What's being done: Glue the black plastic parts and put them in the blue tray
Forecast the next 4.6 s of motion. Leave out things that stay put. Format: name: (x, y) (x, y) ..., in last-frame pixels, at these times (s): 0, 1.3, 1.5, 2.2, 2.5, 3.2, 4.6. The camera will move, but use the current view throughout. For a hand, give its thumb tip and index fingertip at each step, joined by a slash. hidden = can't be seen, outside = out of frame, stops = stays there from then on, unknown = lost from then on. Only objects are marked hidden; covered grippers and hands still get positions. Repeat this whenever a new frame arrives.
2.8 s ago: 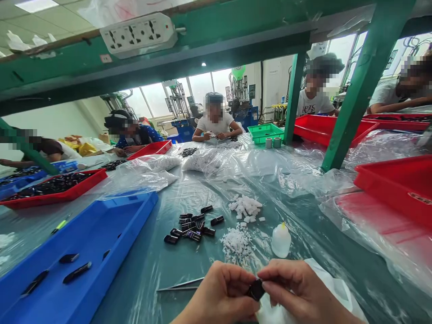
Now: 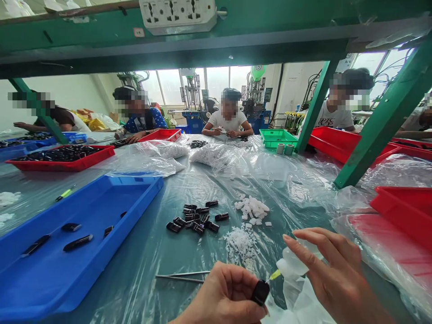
black plastic part: (260, 293) (263, 299) (262, 299) (258, 295) (256, 293) (257, 295) (259, 304)
white glue bottle with yellow nozzle: (294, 263) (297, 273) (296, 273) (295, 273) (293, 273) (294, 273) (293, 278)
left hand: (272, 315)/(266, 300) outside/(274, 313) (269, 323)/(274, 313) (264, 319)/(269, 311) (261, 314)/(268, 306) (260, 317)/(271, 309) outside/(272, 319)
right hand: (313, 253)/(285, 241) (312, 263)/(286, 249) (309, 261)/(286, 249) (312, 263)/(287, 252) (308, 264)/(286, 253) (305, 266)/(283, 256) (304, 267)/(282, 258)

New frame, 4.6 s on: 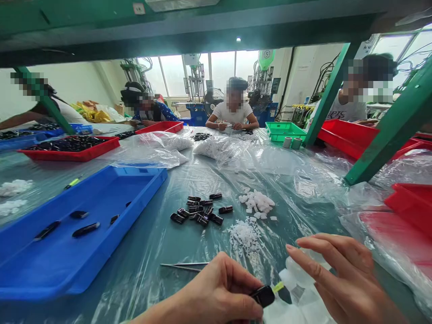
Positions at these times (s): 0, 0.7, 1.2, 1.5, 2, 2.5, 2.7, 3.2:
black plastic part: (263, 296) (266, 300) (266, 299) (263, 293) (262, 287) (252, 270) (250, 272) (242, 267)
white glue bottle with yellow nozzle: (299, 273) (300, 275) (300, 274) (298, 268) (296, 264) (297, 249) (293, 244) (294, 247)
left hand: (266, 320)/(276, 312) outside/(275, 315) (267, 323)/(275, 316) (266, 315)/(273, 306) (265, 305)/(270, 295) (258, 276)/(258, 264) (256, 276)/(256, 260) (252, 278)/(248, 257)
right hand: (310, 262)/(288, 253) (314, 263)/(290, 254) (315, 263)/(291, 254) (314, 259)/(289, 248) (314, 258)/(287, 244) (295, 251)/(285, 234) (283, 250)/(281, 235) (303, 269)/(306, 268)

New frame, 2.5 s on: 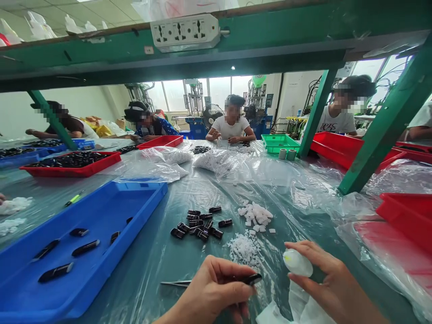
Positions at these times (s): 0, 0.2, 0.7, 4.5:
black plastic part: (251, 280) (251, 281) (245, 277) (75, 236)
left hand: (259, 291)/(259, 279) (257, 291)/(257, 274) (254, 294)/(250, 272) (275, 301)/(263, 287)
right hand: (295, 265)/(285, 247) (284, 264)/(282, 248) (303, 283)/(306, 281) unknown

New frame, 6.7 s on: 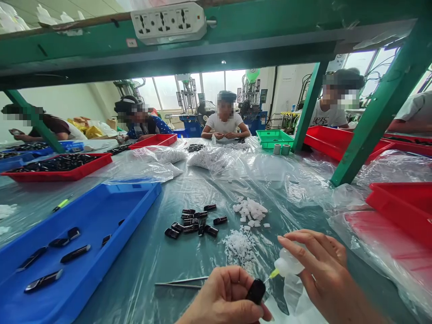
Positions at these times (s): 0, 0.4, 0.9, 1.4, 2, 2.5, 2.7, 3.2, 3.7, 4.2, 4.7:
black plastic part: (256, 292) (257, 294) (259, 297) (259, 301) (259, 301) (263, 308) (264, 310) (266, 312) (266, 311) (262, 307) (261, 309)
white glue bottle with yellow nozzle: (290, 261) (290, 263) (292, 269) (292, 273) (292, 275) (295, 280) stops
left hand: (268, 309)/(254, 293) (271, 315)/(255, 296) (274, 316)/(256, 299) (273, 320)/(258, 303) (270, 323)/(261, 305) outside/(265, 317) outside/(267, 319) outside/(269, 321) outside/(268, 320) outside/(266, 297) outside/(264, 304)
right hand: (308, 259)/(279, 243) (307, 257)/(278, 244) (308, 262)/(280, 249) (309, 267)/(280, 254) (311, 268)/(283, 254) (309, 268)/(281, 259) (308, 270)/(280, 262) (309, 273)/(283, 264) (307, 274)/(283, 264) (304, 267)/(281, 260) (308, 269)/(283, 261)

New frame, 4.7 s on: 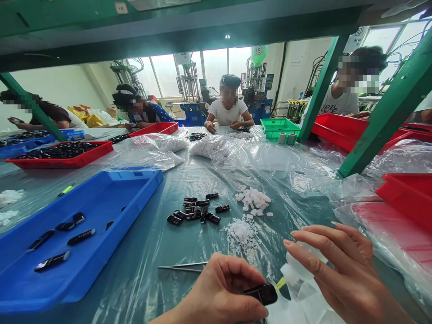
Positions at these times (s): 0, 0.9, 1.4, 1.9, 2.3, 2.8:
black plastic part: (263, 294) (261, 290) (254, 278) (245, 263) (245, 261) (255, 278)
white glue bottle with yellow nozzle: (299, 268) (298, 266) (292, 256) (292, 237) stops
left hand: (275, 321)/(265, 290) (272, 317)/(264, 286) (267, 296)/(260, 277) (260, 271)/(243, 259) (258, 271)/(244, 257) (269, 291)/(254, 272)
right hand: (312, 257)/(286, 249) (312, 251)/(285, 246) (315, 248)/(283, 238) (286, 241)/(284, 218) (280, 274)/(266, 272) (270, 271)/(270, 278)

